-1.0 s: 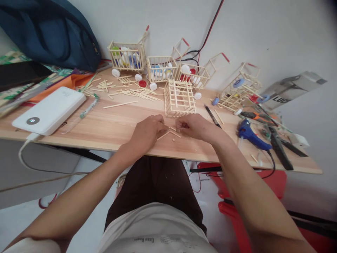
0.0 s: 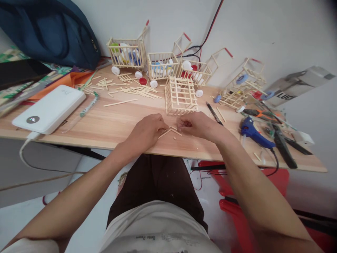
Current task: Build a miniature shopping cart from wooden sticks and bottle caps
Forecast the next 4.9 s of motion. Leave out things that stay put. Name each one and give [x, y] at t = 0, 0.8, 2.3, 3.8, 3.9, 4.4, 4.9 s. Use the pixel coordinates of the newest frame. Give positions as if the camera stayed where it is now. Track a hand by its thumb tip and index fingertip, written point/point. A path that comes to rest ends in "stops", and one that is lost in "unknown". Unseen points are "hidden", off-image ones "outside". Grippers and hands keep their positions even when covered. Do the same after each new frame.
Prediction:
left hand: [166, 130]/[169, 134] [167, 130]/[169, 135] [166, 130]/[169, 134] [169, 130]/[171, 134] [170, 129]/[172, 134] [165, 130]/[169, 131] [153, 129]/[160, 129]

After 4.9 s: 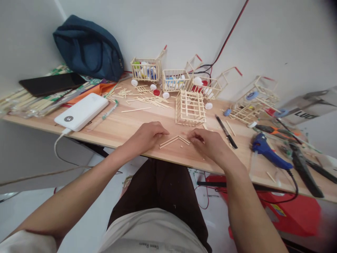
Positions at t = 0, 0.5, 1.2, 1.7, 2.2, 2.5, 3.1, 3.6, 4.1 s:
left hand: [162, 135]/[169, 136] [160, 147]/[164, 141] [159, 145]/[166, 143] [160, 143]/[167, 145] [171, 136]/[172, 138] [175, 136]/[174, 138] [174, 136]/[173, 138] [174, 135]/[173, 136] [172, 135]/[172, 138]
right hand: [194, 140]/[190, 141] [191, 141]/[185, 137] [189, 140]/[183, 139] [189, 139]/[182, 138] [194, 142]/[192, 143] stops

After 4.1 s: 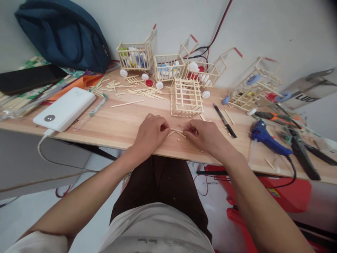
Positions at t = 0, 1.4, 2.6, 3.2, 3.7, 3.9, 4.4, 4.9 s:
left hand: [167, 129]/[167, 132] [169, 131]/[170, 132] [170, 127]/[170, 130] [138, 67]/[141, 62] [129, 42]/[127, 30] [127, 53]/[130, 50] [149, 56]/[156, 59] [169, 66]/[168, 62]
right hand: [188, 133]/[187, 134] [186, 133]/[174, 131] [185, 130]/[176, 128] [207, 124]/[199, 126] [209, 126]/[200, 131] [208, 128]/[199, 132] [217, 108]/[208, 111] [206, 91]/[197, 98]

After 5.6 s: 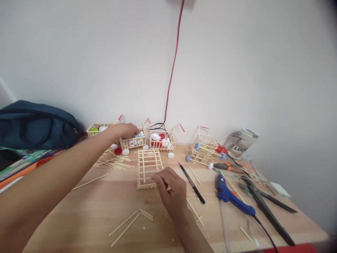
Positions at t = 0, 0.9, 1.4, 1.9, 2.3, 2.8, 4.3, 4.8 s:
white bottle cap: hidden hidden hidden [159, 137] [156, 164] [153, 174] hidden hidden
white bottle cap: hidden hidden hidden [162, 142] [158, 170] [138, 181] hidden hidden
left hand: [131, 139]/[137, 138] [159, 137]/[163, 137] [160, 134]/[163, 133] [161, 138]/[164, 139] [160, 168]/[159, 169] [145, 167]/[149, 171] unknown
right hand: [157, 177]/[152, 182] [158, 179]/[152, 186] [158, 179]/[153, 187] [167, 170]/[163, 166] [158, 172]/[160, 162] [153, 177]/[153, 168] [232, 225]/[224, 208] [239, 205]/[236, 196]

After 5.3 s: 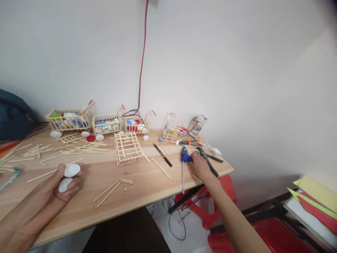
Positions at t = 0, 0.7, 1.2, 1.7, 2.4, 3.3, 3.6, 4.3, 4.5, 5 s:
blue hot glue gun: [186, 157] [206, 153] [224, 154] [216, 155] [163, 178] [106, 197] [100, 196] [103, 194] stops
white bottle cap: hidden [73, 170] [72, 169] [119, 171] [105, 173] [94, 175] [91, 174] [93, 175] stops
white bottle cap: hidden [66, 184] [67, 184] [111, 181] [95, 187] [84, 189] [81, 189] [83, 189] [82, 190] [82, 182]
right hand: [189, 161]/[191, 159] [201, 158]/[200, 161] [216, 159]/[218, 164] [213, 162]/[207, 163] [172, 178]/[168, 181] [130, 196]/[130, 193] [125, 196]/[125, 197] [123, 197]/[125, 197] stops

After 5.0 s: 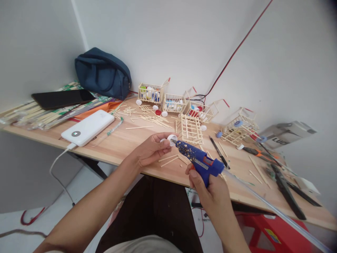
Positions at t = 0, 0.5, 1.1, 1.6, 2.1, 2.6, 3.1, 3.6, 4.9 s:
blue hot glue gun: [200, 160] [199, 160] [198, 161] [199, 161] [198, 161] [199, 161] [197, 160] [195, 162] [209, 156]
white bottle cap: [163, 141] [163, 141] [162, 141] [162, 141] [162, 141] [162, 141] [160, 141] [159, 141] [157, 139]
left hand: [172, 142]/[175, 136] [171, 143]/[175, 137] [171, 143]/[173, 137] [171, 145]/[174, 138] [172, 146]/[174, 138] [177, 149]/[176, 141] [175, 148]/[174, 142] [170, 146]/[172, 140] [167, 142]/[169, 133]
right hand: [191, 171]/[187, 168] [191, 171]/[187, 168] [190, 171]/[187, 173] [191, 171]/[187, 175] [190, 171]/[187, 175] [192, 169]/[186, 178] [192, 167]/[185, 176] [187, 171]/[185, 177] [206, 166]/[196, 171]

